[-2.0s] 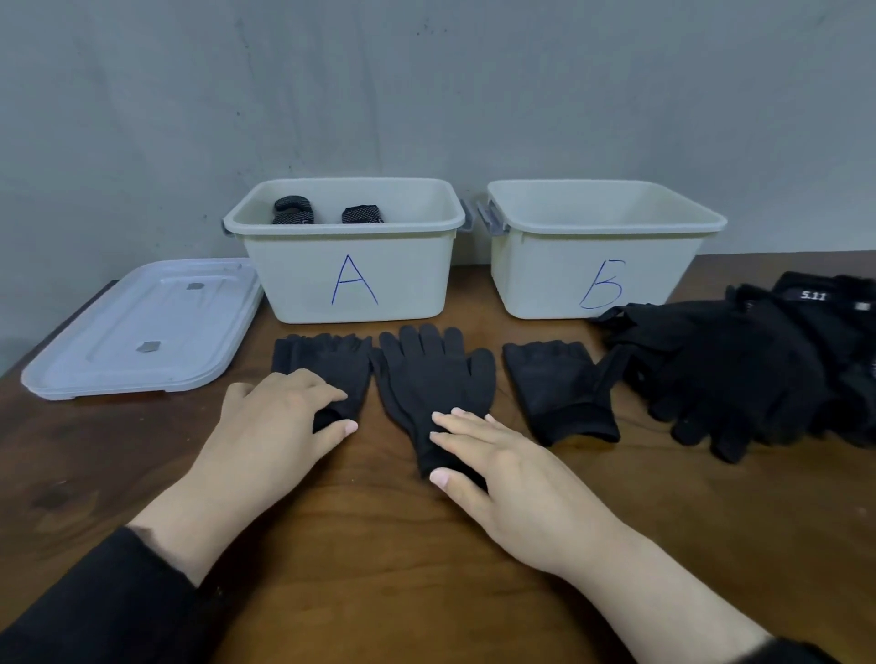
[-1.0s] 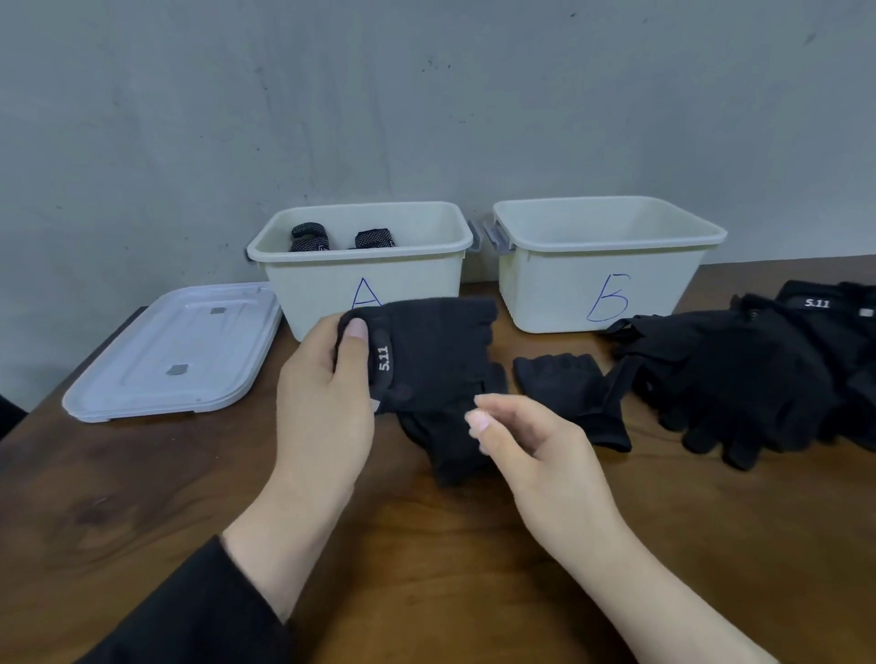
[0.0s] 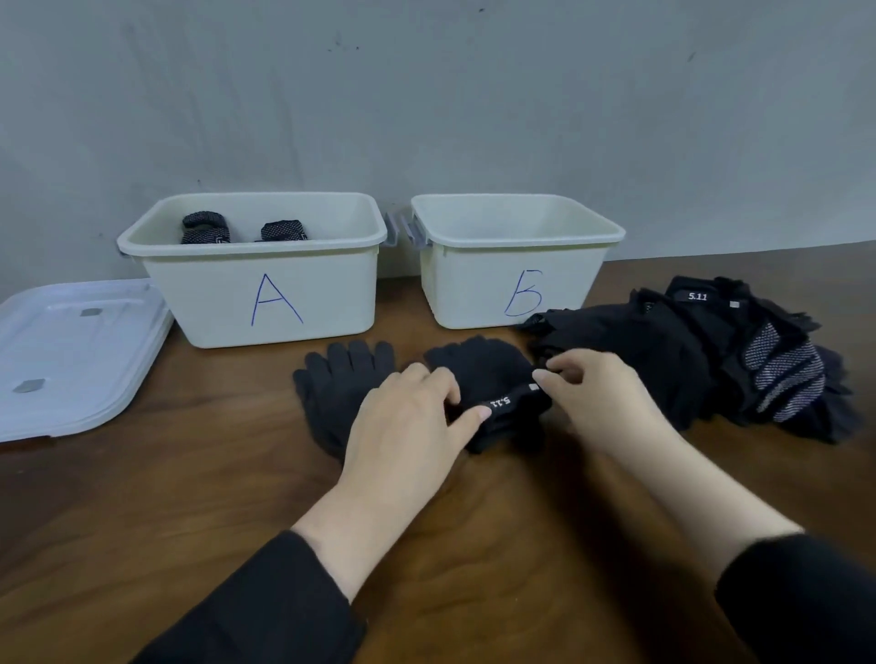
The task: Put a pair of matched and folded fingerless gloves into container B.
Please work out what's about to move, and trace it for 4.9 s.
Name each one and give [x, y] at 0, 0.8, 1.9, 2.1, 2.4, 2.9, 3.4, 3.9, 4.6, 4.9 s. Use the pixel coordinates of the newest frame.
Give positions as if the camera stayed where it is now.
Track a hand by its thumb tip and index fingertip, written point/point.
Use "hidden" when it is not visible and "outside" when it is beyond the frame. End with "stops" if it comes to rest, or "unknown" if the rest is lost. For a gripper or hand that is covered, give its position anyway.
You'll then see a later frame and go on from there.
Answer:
black fingerless glove: [490, 385] [493, 392] [488, 390] [492, 391] [500, 397] [502, 402] [487, 372] [506, 335] [559, 141] [480, 195]
black fingerless glove: [520, 435] [520, 435] [520, 435] [520, 435] [520, 435] [520, 415] [516, 400] [534, 378] [561, 170] [477, 217]
left hand: [488, 398]/[459, 398] [495, 439]/[505, 410] [459, 390]/[461, 404] [465, 395]/[467, 409] [504, 430]/[502, 413] [498, 432]/[504, 426] [474, 397]/[443, 336] [454, 335]/[456, 329] [410, 309]/[422, 301] [406, 308]/[414, 298]
right hand: [537, 370]/[545, 370] [522, 363]/[523, 361] [520, 376]/[505, 358] [524, 351]/[519, 339] [537, 383]/[541, 397] [481, 395]/[498, 373] [492, 357]/[488, 346] [528, 302]/[509, 301] [576, 110]/[579, 108] [505, 174]/[504, 171]

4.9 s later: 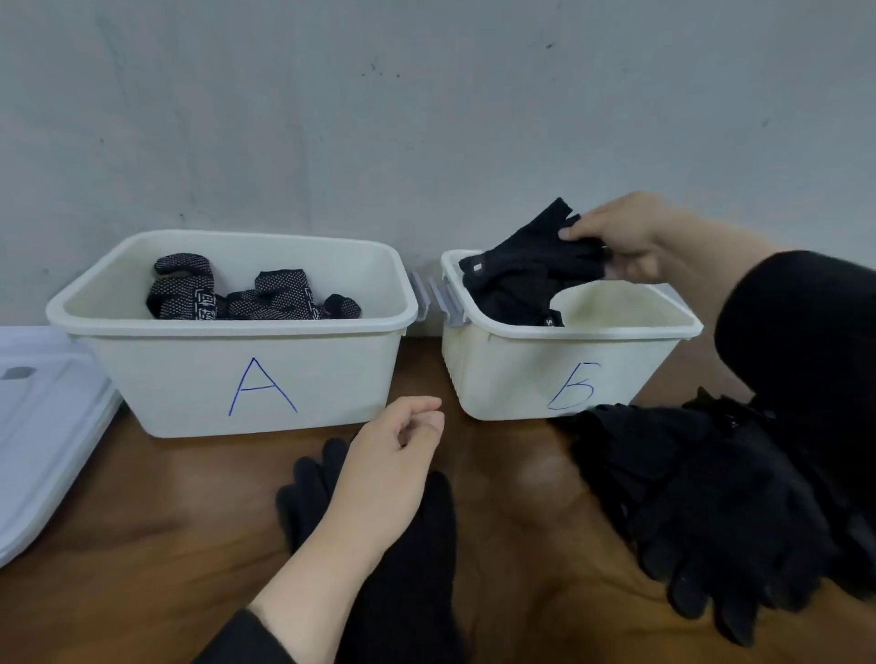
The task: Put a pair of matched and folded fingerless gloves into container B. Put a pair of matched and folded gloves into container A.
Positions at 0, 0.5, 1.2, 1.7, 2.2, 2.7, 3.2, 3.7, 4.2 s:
black fingerless glove: [528, 263] [538, 303] stops
black fingerless glove: [527, 293] [537, 315] hidden hidden hidden hidden hidden hidden hidden
black dotted knit glove: [411, 555] [411, 555] [411, 555] [411, 555] [411, 555] [411, 555] [411, 555] [366, 592] [373, 567]
black dotted knit glove: [732, 527] [732, 527] [732, 527] [737, 515] [758, 509] [821, 479] [606, 480] [514, 631] [518, 617]
left hand: [435, 410]/[445, 394] [448, 421]/[458, 408] [671, 589]/[658, 550] [658, 603]/[650, 564] [667, 602]/[657, 560] [630, 613]/[606, 583] outside/[448, 598] [332, 560]/[336, 526] [333, 537]/[335, 483]
right hand: [561, 241]/[560, 237] [588, 256]/[586, 268] [807, 448]/[798, 438] [758, 448]/[739, 420] [776, 423]/[790, 421] [791, 355]/[787, 356] [650, 373]/[640, 378] outside/[566, 663] [524, 652]/[513, 648]

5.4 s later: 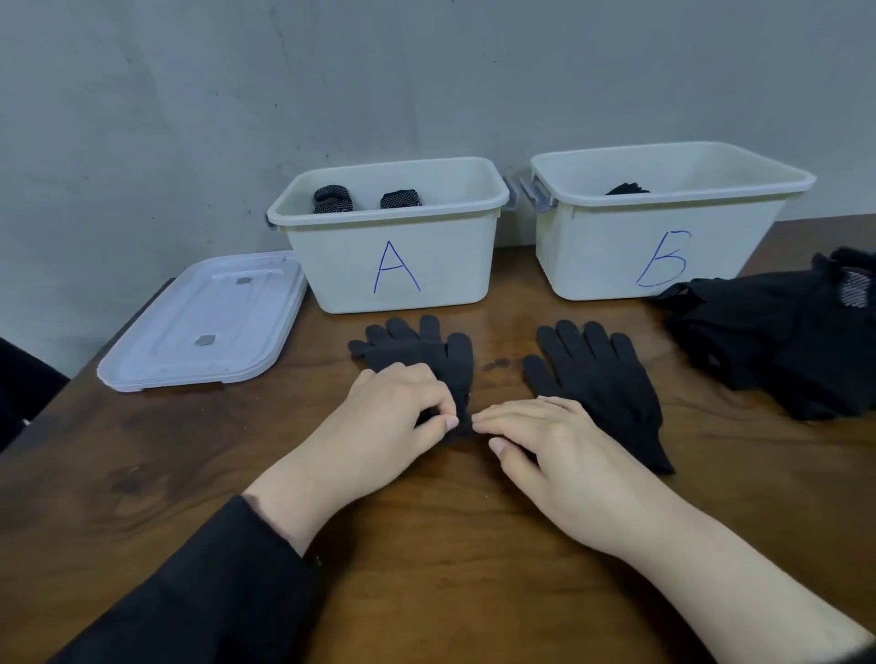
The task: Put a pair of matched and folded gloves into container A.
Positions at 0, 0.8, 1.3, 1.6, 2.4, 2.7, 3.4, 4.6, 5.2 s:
black dotted knit glove: [418, 359] [420, 360] [510, 381] [574, 352] [678, 278] [637, 217] [593, 380] [605, 389] [615, 388]
black dotted knit glove: [602, 383] [602, 383] [602, 383] [602, 383] [602, 383] [602, 383] [602, 383] [629, 408] [646, 402]
left hand: [457, 413]/[455, 426] [480, 415]/[465, 430] [517, 315]/[525, 333] [488, 321]/[501, 307] [519, 384]/[541, 367] [502, 359]/[522, 342] [532, 398]/[554, 364] [632, 486]/[628, 422] [606, 409]/[619, 358]
right hand: [493, 431]/[464, 409] [506, 417]/[479, 411] [544, 366]/[514, 339] [640, 329]/[611, 314] [706, 190]/[699, 210] [685, 136]/[671, 148] [623, 440]/[615, 444] [647, 455]/[639, 445] [642, 410]/[639, 383]

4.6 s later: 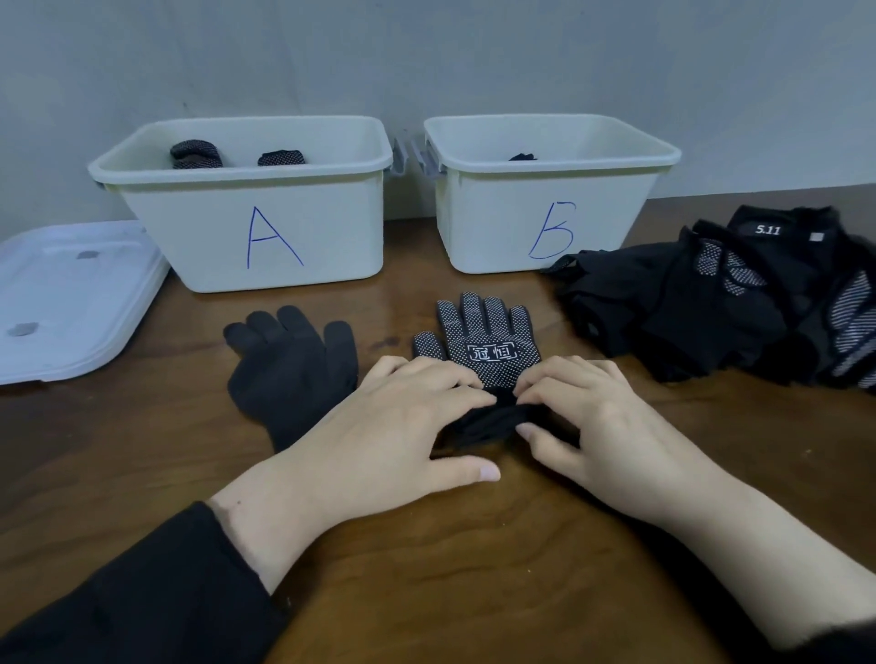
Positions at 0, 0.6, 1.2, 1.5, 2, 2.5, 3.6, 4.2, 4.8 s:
black dotted knit glove: [486, 363] [498, 360] [491, 361] [493, 359] [491, 358] [489, 352] [489, 347] [492, 355] [505, 359]
black dotted knit glove: [486, 383] [504, 376] [494, 380] [499, 377] [495, 374] [490, 354] [489, 349] [493, 356] [502, 361]
left hand: [501, 461]/[506, 395] [484, 383]/[496, 331] [468, 397]/[478, 378] [491, 401]/[491, 341] [475, 389]/[470, 385] [474, 353]/[472, 338] [479, 366]/[483, 316] [471, 344]/[465, 315] [469, 350]/[471, 346]
right hand: [521, 427]/[517, 417] [519, 382]/[517, 355] [511, 408]/[494, 384] [516, 407]/[494, 361] [518, 387]/[496, 377] [513, 349]/[508, 341] [499, 365]/[488, 336] [515, 338]/[499, 335] [483, 354]/[462, 336]

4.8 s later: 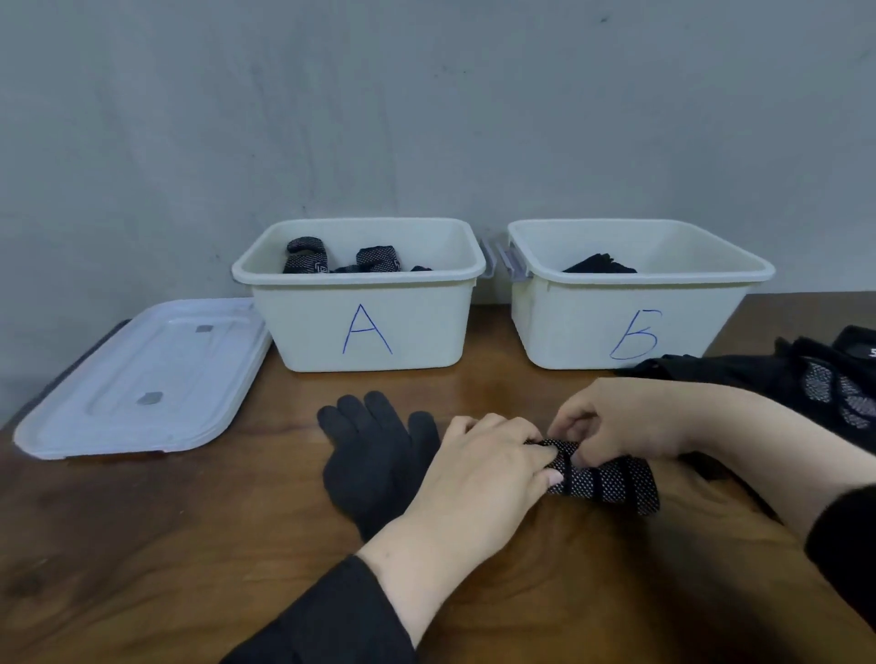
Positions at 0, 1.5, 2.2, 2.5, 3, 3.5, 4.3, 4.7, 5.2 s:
black dotted knit glove: [597, 475] [383, 223] [347, 252] stops
black dotted knit glove: [375, 463] [375, 463] [375, 463] [375, 463] [387, 484] [409, 427] [437, 492] [442, 485] [435, 485]
black dotted knit glove: [597, 479] [382, 227] [346, 256] stops
left hand: [558, 462]/[556, 452] [285, 313]/[279, 272] [304, 320]/[304, 286] [362, 359]/[374, 338] [408, 494]/[405, 480] [403, 378]/[422, 366] [372, 477]/[398, 460] [406, 432]/[420, 411] [396, 437]/[386, 411]
right hand: [570, 464]/[545, 440] [393, 215]/[390, 218] [375, 179]/[372, 198] [433, 396]/[430, 396] [416, 525]/[411, 519] [459, 380]/[464, 389] [483, 525]/[461, 507] [473, 516]/[474, 472] [470, 523]/[471, 474]

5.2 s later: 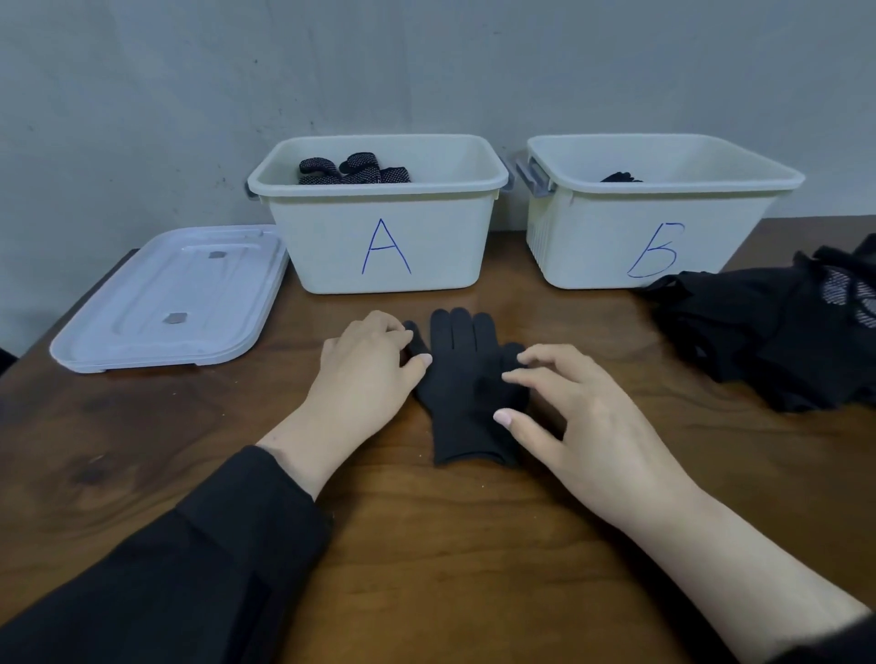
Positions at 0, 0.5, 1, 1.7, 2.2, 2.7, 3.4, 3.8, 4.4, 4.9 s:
black dotted knit glove: [791, 356] [791, 356] [791, 356] [814, 336] [861, 328] [838, 276] [651, 327] [679, 307] [652, 282] [572, 289]
left hand: [423, 349]/[410, 328] [473, 385]/[469, 344] [606, 406]/[600, 386] [671, 432]/[660, 398] [672, 422]/[664, 388] [684, 386]/[670, 312] [644, 348]/[649, 342] [618, 334]/[637, 324] [568, 309]/[583, 304] [383, 302]/[400, 294]
right hand: [503, 414]/[499, 377] [506, 413]/[503, 391] [671, 349]/[667, 340] [788, 389]/[794, 378] outside outside [702, 243]/[710, 249] [755, 174]/[757, 194] [734, 155]/[731, 156] [616, 190]/[595, 196]

